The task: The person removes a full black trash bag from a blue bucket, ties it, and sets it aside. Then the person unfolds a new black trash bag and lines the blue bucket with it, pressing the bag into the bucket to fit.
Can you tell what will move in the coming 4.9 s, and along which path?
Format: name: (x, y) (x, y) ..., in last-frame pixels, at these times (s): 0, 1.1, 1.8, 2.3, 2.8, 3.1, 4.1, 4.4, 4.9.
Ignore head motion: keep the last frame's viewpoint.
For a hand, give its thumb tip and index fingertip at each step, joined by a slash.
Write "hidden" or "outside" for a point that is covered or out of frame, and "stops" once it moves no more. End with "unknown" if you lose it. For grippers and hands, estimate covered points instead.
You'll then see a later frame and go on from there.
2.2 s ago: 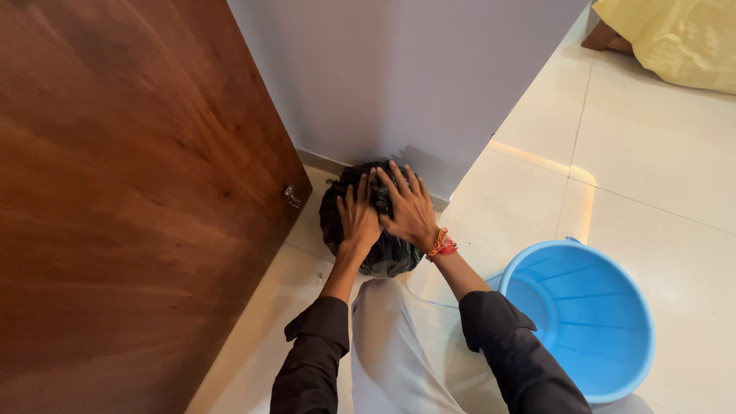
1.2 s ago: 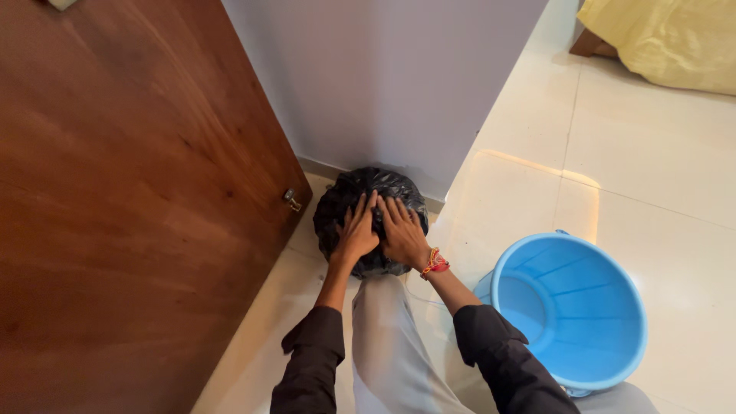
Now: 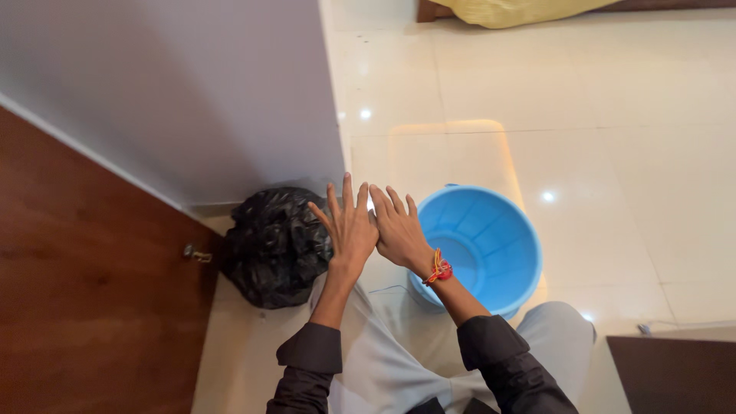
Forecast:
blue plastic bucket: (474, 251) (484, 243) (476, 234) stops
left hand: (370, 214)/(365, 185) (432, 219)/(442, 206) (500, 208)/(505, 190) (695, 296)/(726, 275) outside outside outside outside outside
right hand: (376, 222)/(373, 189) (554, 266)/(566, 239) (581, 266)/(604, 244) outside outside outside outside outside outside

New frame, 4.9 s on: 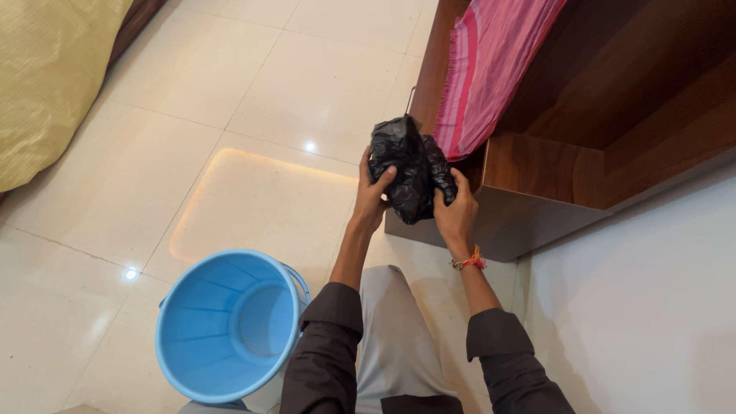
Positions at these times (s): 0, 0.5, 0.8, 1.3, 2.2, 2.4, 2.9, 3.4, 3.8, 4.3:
empty black trash bag: (404, 168) (366, 168) (340, 172) (272, 99) outside outside outside (166, 1) outside outside
roll of black trash bags: (439, 169) (407, 158) (384, 153) (340, 108) outside outside outside outside outside outside
left hand: (392, 170)/(369, 150) (361, 183)/(344, 157) (320, 194)/(315, 169) (306, 154)/(299, 130) (177, 49)/outside (169, 55)/outside (248, 21)/(218, 10) outside outside outside
right hand: (437, 189)/(452, 169) (411, 185)/(426, 156) (393, 180)/(404, 148) (331, 127)/(331, 82) (303, 3)/outside (310, 10)/outside outside (259, 3)/outside outside outside

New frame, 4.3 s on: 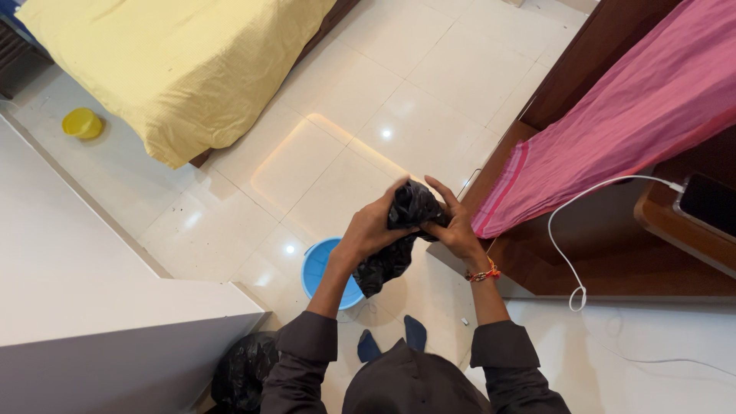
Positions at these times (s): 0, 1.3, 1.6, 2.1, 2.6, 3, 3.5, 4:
empty black trash bag: (397, 233) (408, 213) (404, 234) (400, 248) (395, 237) (394, 239) (406, 269) (413, 268)
roll of black trash bags: (432, 213) (442, 217) (447, 234) (438, 246) (430, 233) (432, 229) (424, 246) (433, 256)
left hand: (415, 229)/(404, 180) (389, 219)/(396, 201) (379, 229)/(384, 209) (369, 244)/(373, 219) (370, 231)/(369, 211) (374, 236)/(370, 220) (420, 256)/(404, 225) (416, 248)/(413, 240)
right hand: (418, 226)/(427, 178) (436, 220)/(437, 204) (442, 237)/(429, 223) (425, 250)/(432, 235) (435, 234)/(422, 225) (424, 240)/(428, 225) (419, 255)/(420, 238) (426, 260)/(426, 250)

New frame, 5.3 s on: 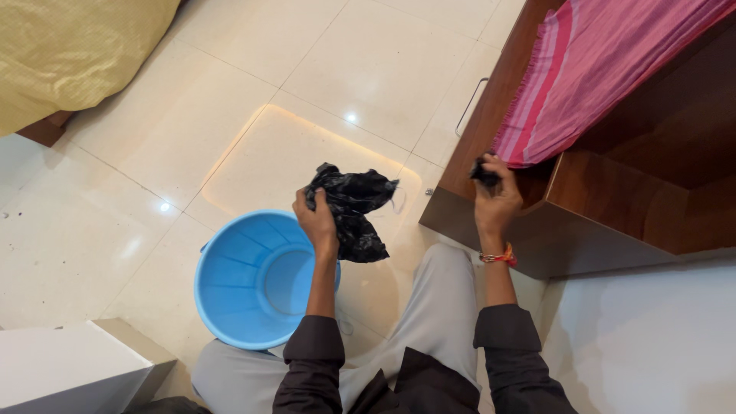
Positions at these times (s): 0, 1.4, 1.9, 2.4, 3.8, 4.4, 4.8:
empty black trash bag: (351, 207) (394, 204) (332, 206) (255, 238) (164, 319) (185, 318) (215, 271)
roll of black trash bags: (484, 171) (463, 176) stops
left hand: (320, 189)/(315, 187) (374, 182)/(367, 174) (304, 223)/(290, 203) (199, 275)/(178, 261) (59, 295)/outside (143, 258)/(111, 249) (185, 262)/(123, 257)
right hand: (477, 176)/(487, 166) (433, 209)/(442, 178) (388, 190)/(386, 173) (330, 200)/(325, 194) (230, 298)/(212, 253) (247, 270)/(238, 252) (251, 262)/(245, 250)

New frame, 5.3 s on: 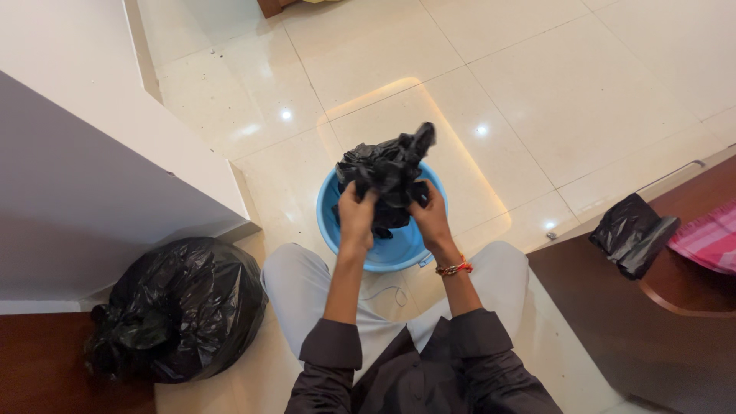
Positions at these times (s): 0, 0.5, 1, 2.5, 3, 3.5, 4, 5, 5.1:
empty black trash bag: (384, 175) (388, 179) (395, 174) (389, 211) (395, 206) (399, 217) (395, 208) (409, 184) (409, 182)
left hand: (378, 185)/(372, 175) (342, 194)/(340, 182) (361, 204)/(348, 191) (326, 228)/(312, 228) (356, 254)/(336, 228) (372, 276)/(374, 249) (383, 257)/(382, 238) (385, 246)/(391, 234) (392, 248)/(397, 236)
right hand: (406, 199)/(408, 185) (444, 186)/(445, 176) (428, 182)/(457, 164) (452, 199)/(479, 182) (408, 258)/(395, 247) (429, 282)/(421, 277) (429, 276)/(426, 264) (448, 216)/(431, 205) (441, 226)/(427, 210)

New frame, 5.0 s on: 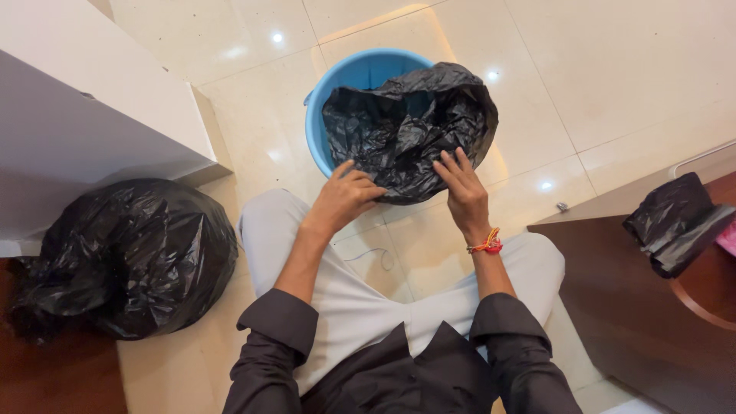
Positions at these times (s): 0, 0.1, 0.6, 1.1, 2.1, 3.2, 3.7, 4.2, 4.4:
blue plastic bucket: (379, 124) (379, 124) (379, 124) (379, 124) (379, 124) (398, 124) (441, 122) stops
empty black trash bag: (412, 130) (412, 127) (412, 128) (419, 129) (432, 130) (416, 122) (468, 114) stops
left hand: (374, 205)/(382, 191) (382, 208)/(390, 194) (401, 219)/(398, 215) (379, 220)/(382, 212) (365, 195)/(372, 187) (340, 151)/(320, 132) (405, 178)/(396, 172) (405, 184)/(394, 178) (403, 183)/(384, 166)
right hand: (455, 176)/(437, 160) (445, 188)/(432, 166) (425, 198)/(419, 191) (417, 211)/(407, 206) (427, 217)/(416, 205) (425, 208)/(429, 186) (413, 208)/(414, 188) (436, 199)/(428, 194) (439, 200)/(434, 197)

